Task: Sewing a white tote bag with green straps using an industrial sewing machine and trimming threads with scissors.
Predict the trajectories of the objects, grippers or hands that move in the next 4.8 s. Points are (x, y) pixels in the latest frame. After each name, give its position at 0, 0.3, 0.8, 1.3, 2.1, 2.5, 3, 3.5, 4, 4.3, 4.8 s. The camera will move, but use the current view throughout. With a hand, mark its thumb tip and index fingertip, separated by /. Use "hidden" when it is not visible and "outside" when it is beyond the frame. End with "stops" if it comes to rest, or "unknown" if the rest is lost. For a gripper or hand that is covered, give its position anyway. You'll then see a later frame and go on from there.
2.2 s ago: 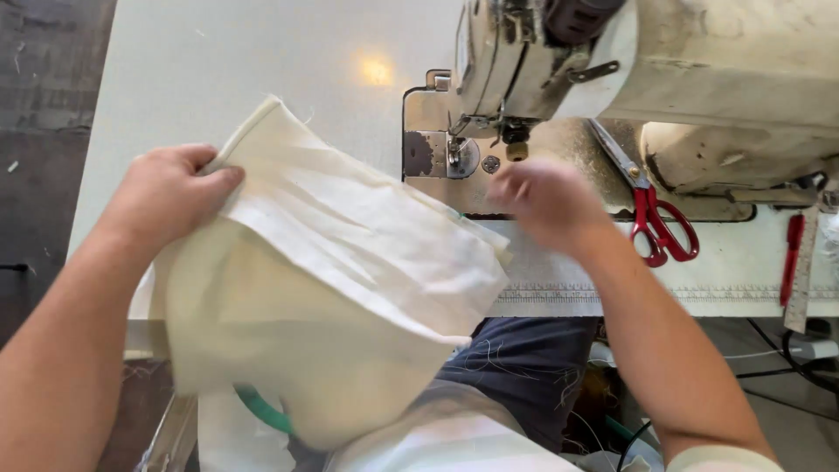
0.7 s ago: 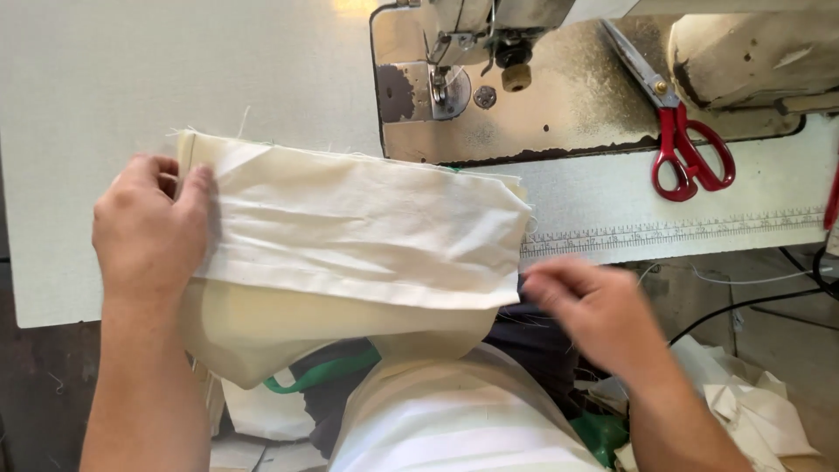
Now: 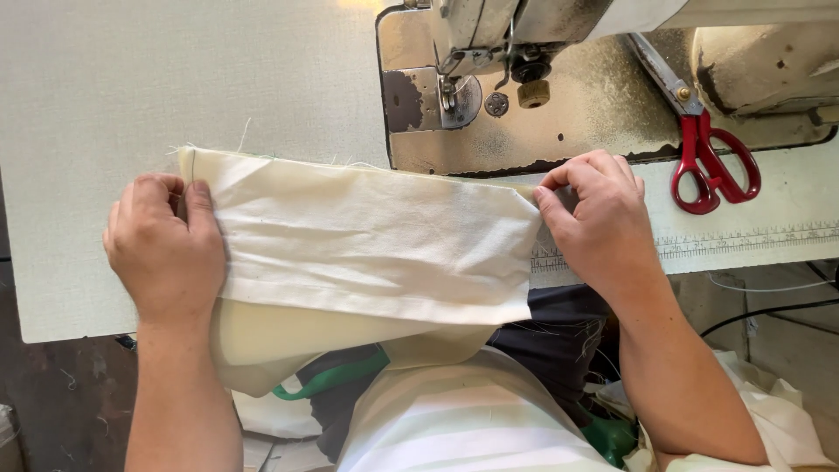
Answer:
cream tote bag with green straps: (361, 266) (363, 267) (365, 269) (367, 266) (364, 264) (336, 275) (297, 265) (276, 221) (273, 224) (277, 233) (273, 222)
left hand: (191, 188)/(184, 199) (194, 187)/(186, 200) (193, 187)/(185, 200) (193, 186)/(182, 198) (263, 192)/(231, 131) (267, 219)/(211, 139) (447, 237)/(452, 194) (424, 174)/(428, 128) (432, 179)/(427, 133) (440, 194)/(437, 141) (448, 181)/(441, 119)
right hand: (539, 193)/(545, 194) (541, 197)/(546, 186) (519, 236)/(540, 220) (533, 205)/(552, 186) (505, 229)/(507, 209) (455, 251)/(469, 199) (459, 248)/(465, 190) (437, 184)/(440, 127) (438, 184)/(441, 127) (540, 168)/(555, 106) (797, 136)/(838, 111)

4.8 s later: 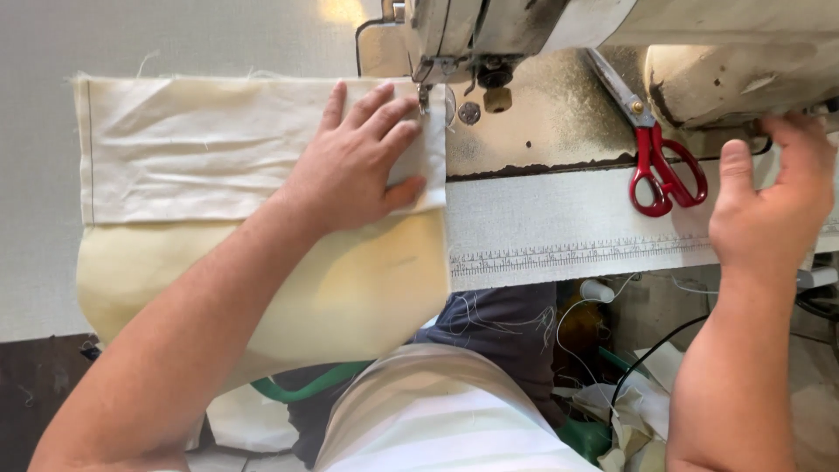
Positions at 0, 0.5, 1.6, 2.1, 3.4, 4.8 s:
cream tote bag with green straps: (256, 216) (265, 218) (267, 214) (271, 223) (257, 195) (247, 132)
left hand: (425, 181)/(420, 123) (413, 217)/(411, 195) (159, 198)/(112, 161) (110, 284)/(68, 265) (420, 236)/(420, 183) (433, 111)/(408, 35)
right hand: (735, 143)/(768, 121) (421, 334)/(421, 296) (485, 334)/(472, 306) (436, 326)/(424, 315) (735, 138)/(771, 149) unknown

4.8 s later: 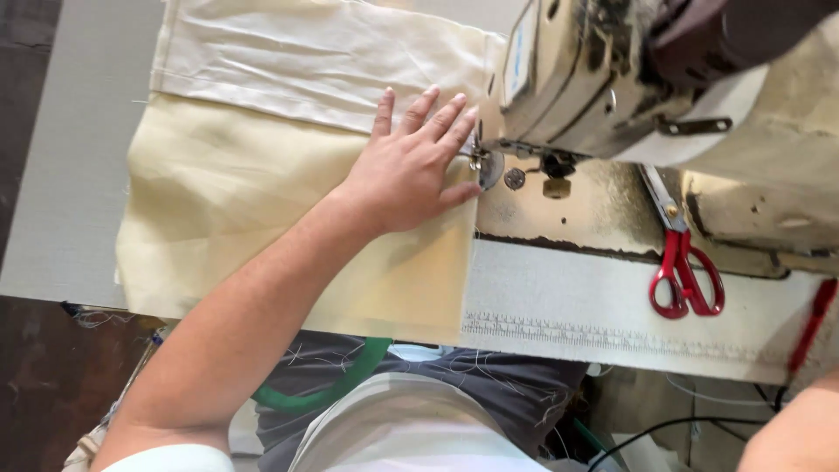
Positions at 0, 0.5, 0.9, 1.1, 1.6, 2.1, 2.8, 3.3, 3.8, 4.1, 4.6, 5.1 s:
cream tote bag with green straps: (304, 164) (225, 153) (247, 224) (247, 257) (246, 281) (231, 302) (229, 302) (233, 288) (235, 283) (237, 275) (239, 271) (233, 275)
red-handled scissors: (678, 239) (678, 239) (678, 239) (674, 249) (670, 262) (486, 414) (424, 352) (399, 330) (405, 311) (392, 280) (386, 262) (373, 241)
left hand: (484, 186)/(476, 110) (398, 147)/(366, 60) (401, 139)/(385, 70) (397, 178)/(381, 101) (393, 223)/(369, 129) (396, 282)/(362, 177) (394, 308)/(358, 199) (388, 306)/(352, 196) (389, 303)/(348, 195) (402, 304)/(344, 195) (405, 303)/(346, 195) (399, 297)/(347, 195)

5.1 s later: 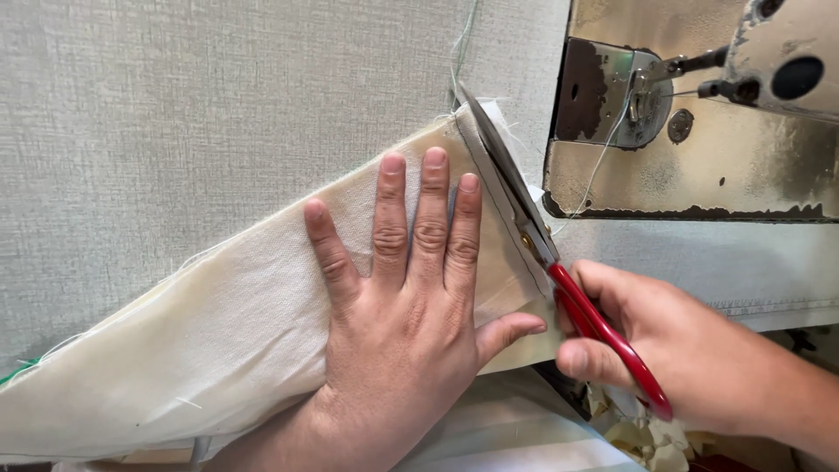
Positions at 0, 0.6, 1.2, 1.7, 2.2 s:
cream tote bag with green straps: (299, 328) (210, 327) (232, 292) hidden hidden
red-handled scissors: (554, 269) (717, 349) hidden hidden hidden
left hand: (560, 326)/(475, 177) (387, 221)/(228, 43) (223, 40)/(147, 7) unknown
right hand: (557, 352)/(556, 336) (655, 359)/(694, 355) (764, 242)/(780, 177) (471, 379)/(502, 397) unknown

